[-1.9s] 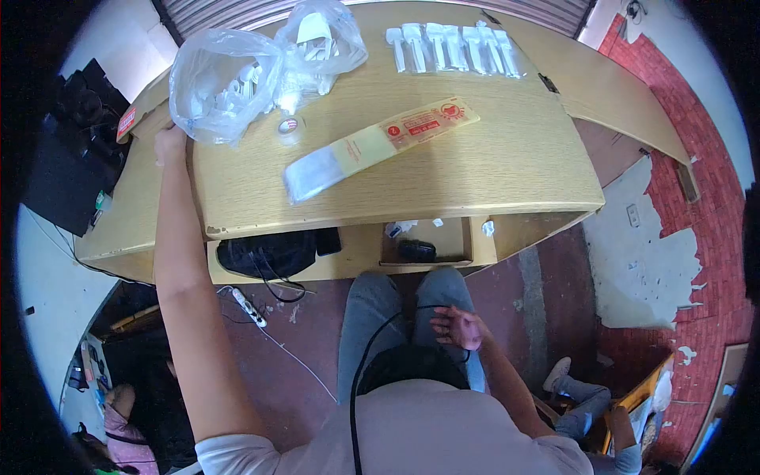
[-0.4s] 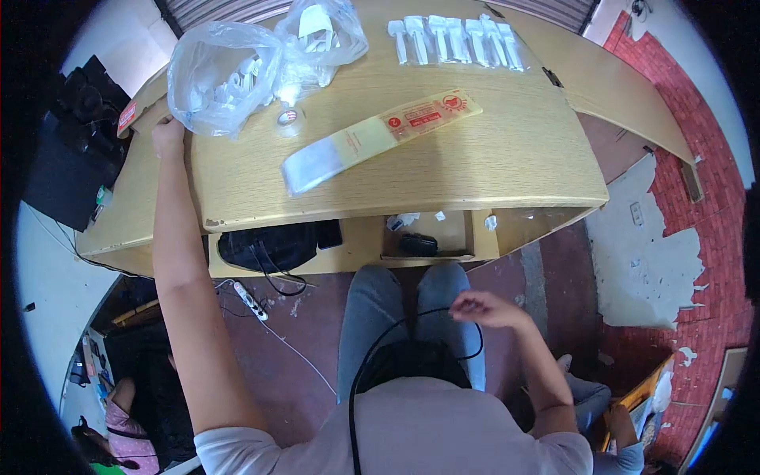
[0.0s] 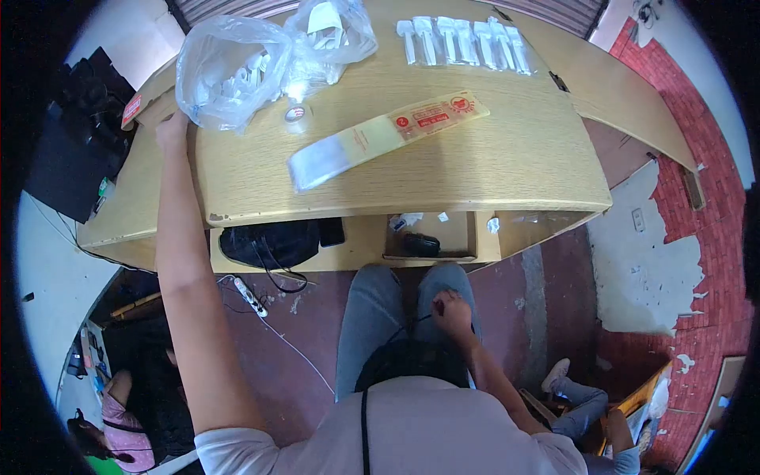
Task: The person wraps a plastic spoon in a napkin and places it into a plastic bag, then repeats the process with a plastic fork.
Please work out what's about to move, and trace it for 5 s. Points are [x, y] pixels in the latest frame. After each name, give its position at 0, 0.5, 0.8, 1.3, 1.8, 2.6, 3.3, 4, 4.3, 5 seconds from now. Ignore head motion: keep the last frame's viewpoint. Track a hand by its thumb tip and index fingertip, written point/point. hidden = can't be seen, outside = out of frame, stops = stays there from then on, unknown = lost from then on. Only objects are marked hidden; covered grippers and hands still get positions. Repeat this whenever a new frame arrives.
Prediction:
left hand: [185, 105]/[174, 116] [186, 105]/[178, 112] [183, 106]/[178, 109] [182, 106]/[177, 111] [185, 103]/[174, 108] [199, 100]/[189, 97] [192, 95]/[180, 96] [194, 100]/[188, 102] stops

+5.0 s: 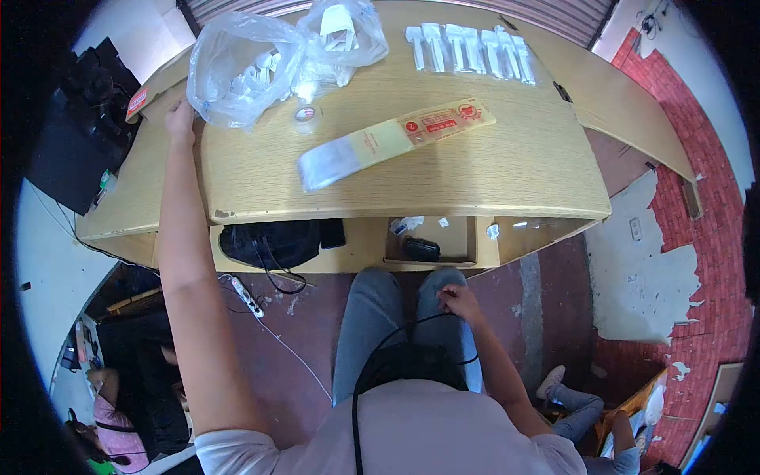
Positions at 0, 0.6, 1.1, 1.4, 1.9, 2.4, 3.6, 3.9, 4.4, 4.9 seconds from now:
white paper napkin: hidden hidden hidden hidden hidden [179, 93] [407, 329] [406, 326] [394, 321] [411, 340]
left hand: [190, 94]/[194, 97] [187, 100]/[189, 98] [196, 94]/[193, 94] [192, 96]/[186, 97] [191, 93]/[185, 97] [172, 96]/[171, 94] [384, 329]/[378, 274] [377, 325]/[413, 283] [389, 322]/[398, 318] [409, 337]/[411, 339]
right hand: [438, 293]/[441, 297] [439, 294]/[441, 297] [439, 293]/[440, 297] [439, 293]/[441, 296] [439, 293]/[441, 296] [439, 293]/[441, 296] [414, 342]/[417, 337] [412, 328]/[415, 317] [413, 270]/[422, 248] [256, 79]/[258, 78]

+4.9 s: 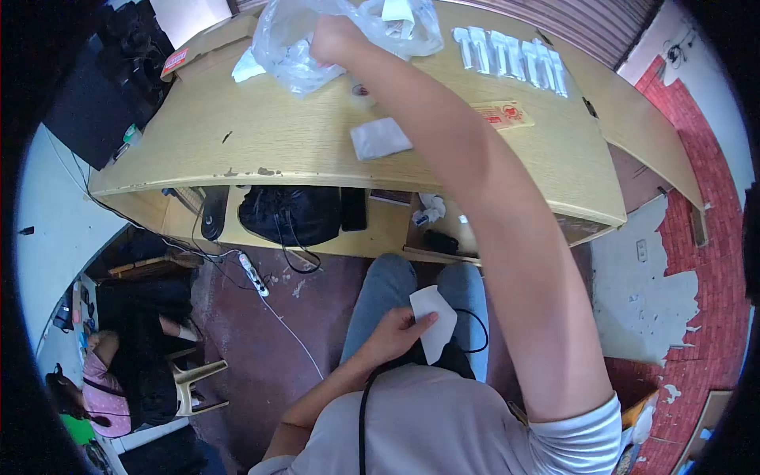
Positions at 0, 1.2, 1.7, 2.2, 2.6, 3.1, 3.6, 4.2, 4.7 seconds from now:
white paper napkin: [435, 321] [421, 314] [418, 310] [417, 310] [417, 309] [418, 312] [412, 305] [439, 284] [456, 281]
white plastic spoon: hidden hidden hidden hidden hidden hidden hidden [490, 271] [467, 307]
left hand: [434, 318]/[434, 321] [419, 313]/[422, 315] [414, 308]/[418, 310] [414, 308]/[418, 311] [415, 309]/[419, 311] [413, 309]/[418, 312] [409, 303]/[414, 304] [425, 266]/[431, 264] [464, 263]/[464, 268]
right hand: [314, 50]/[314, 50] [308, 66]/[309, 62] [307, 71]/[312, 75] [306, 61]/[308, 52] [304, 50]/[309, 43] [309, 50]/[310, 41] [345, 38]/[346, 34] [501, 305]/[496, 286] [478, 317]/[473, 314]

